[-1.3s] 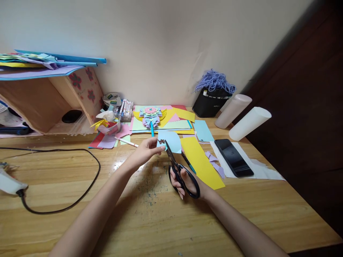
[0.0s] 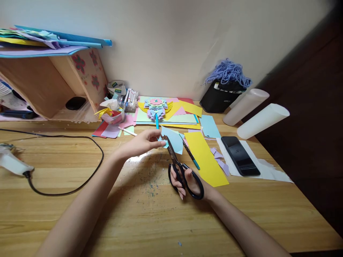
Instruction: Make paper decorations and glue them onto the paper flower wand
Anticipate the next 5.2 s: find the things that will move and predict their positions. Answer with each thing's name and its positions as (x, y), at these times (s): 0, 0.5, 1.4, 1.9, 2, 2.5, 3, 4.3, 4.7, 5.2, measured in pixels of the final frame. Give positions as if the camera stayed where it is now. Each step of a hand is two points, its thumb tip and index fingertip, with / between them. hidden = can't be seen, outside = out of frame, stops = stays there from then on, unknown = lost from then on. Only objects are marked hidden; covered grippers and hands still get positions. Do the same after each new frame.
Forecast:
light blue paper sheet: (173, 140) (174, 142) (175, 141) (174, 142) (174, 141) (175, 133) (174, 134) (175, 141) (177, 144) (178, 148)
left hand: (170, 144)/(174, 141) (168, 142)/(169, 142) (169, 144)/(168, 145) (168, 144)/(168, 146) (168, 144)/(169, 145) (176, 146)/(175, 138) (176, 143)/(175, 139) (169, 142)/(168, 134) (167, 139)/(168, 132) (165, 137)/(166, 129)

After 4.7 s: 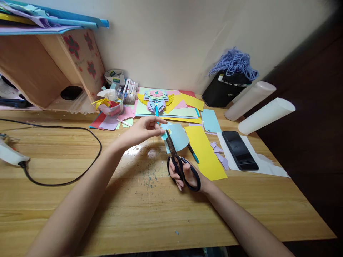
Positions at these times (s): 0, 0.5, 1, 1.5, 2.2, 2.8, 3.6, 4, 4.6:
light blue paper sheet: (177, 136) (178, 141) (177, 150) (178, 151) (170, 132) (172, 129) (172, 131) (170, 135) (175, 143)
right hand: (188, 167)/(173, 170) (189, 169)/(174, 173) (188, 174)/(174, 176) (186, 174)/(173, 175) (191, 165)/(172, 169) (187, 165)/(173, 169) (185, 170)/(173, 172) (189, 169)/(171, 173) (185, 171)/(173, 174)

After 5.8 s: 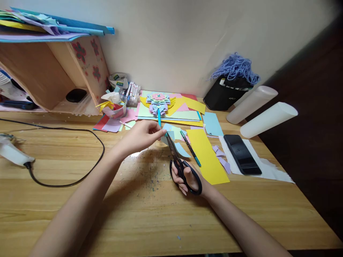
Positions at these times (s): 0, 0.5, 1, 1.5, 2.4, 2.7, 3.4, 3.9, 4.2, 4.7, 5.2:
left hand: (168, 133)/(159, 140) (168, 133)/(165, 136) (170, 138)/(165, 141) (171, 141)/(167, 143) (168, 140)/(166, 142) (167, 138)/(164, 142) (167, 134)/(162, 139) (169, 137)/(163, 140) (169, 140)/(164, 143) (169, 140)/(166, 143) (170, 137)/(164, 141)

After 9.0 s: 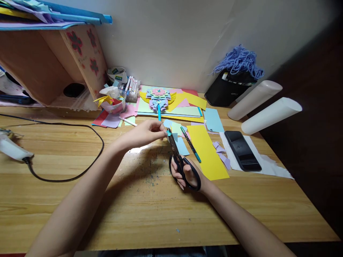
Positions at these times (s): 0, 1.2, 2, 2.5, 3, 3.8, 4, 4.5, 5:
black scissors: (178, 159) (204, 149) (199, 142) (201, 142) (200, 143) (209, 140) (210, 145) stops
light blue paper sheet: (182, 146) (178, 146) (178, 146) (178, 146) (178, 146) (178, 146) (178, 146) (198, 122) (206, 112)
small blue paper cutout: (168, 132) (169, 129) (184, 149) (186, 146) (186, 146) (183, 131) (174, 120) (147, 99) (148, 106)
left hand: (169, 135)/(165, 138) (169, 130)/(164, 133) (185, 157)/(182, 147) (186, 150)/(185, 146) (188, 148)/(184, 148) (188, 130)/(181, 134) (175, 118)/(169, 122) (145, 99)/(142, 104) (148, 102)/(145, 109)
right hand: (188, 167)/(175, 169) (208, 151)/(193, 157) (186, 144)/(186, 148) (188, 143)/(190, 146) (188, 144)/(190, 147) (207, 142)/(212, 142) (193, 147)/(196, 137) unknown

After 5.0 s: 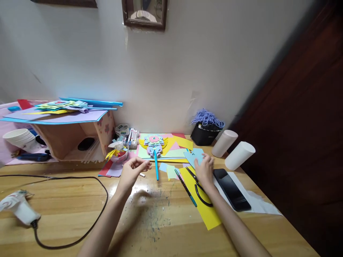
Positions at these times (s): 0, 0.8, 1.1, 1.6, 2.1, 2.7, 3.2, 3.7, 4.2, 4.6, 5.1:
light blue paper sheet: (193, 156) (199, 163) stops
paper flower wand: (154, 145) (156, 162) stops
white hot glue gun: (20, 208) (20, 208) (20, 208) (29, 209) (109, 182) (176, 179) (173, 180) (172, 179) (173, 178) (172, 177) (97, 186)
left hand: (150, 162)/(147, 165) (137, 185)/(136, 183) (115, 198)/(116, 193) (32, 220)/(30, 222) (100, 214)/(102, 210) (161, 198)/(165, 198) (150, 193)/(155, 197) (150, 193)/(154, 198) (149, 193)/(154, 198) (149, 193)/(154, 198) (82, 232)/(78, 218)
right hand: (192, 160)/(193, 159) (160, 205)/(163, 211) (165, 206)/(169, 211) (99, 237)/(106, 245) (106, 225)/(109, 204) (170, 186)/(169, 196) (167, 186)/(170, 198) (168, 186)/(171, 198) (169, 183)/(169, 190) (166, 182)/(169, 194) (70, 220)/(77, 210)

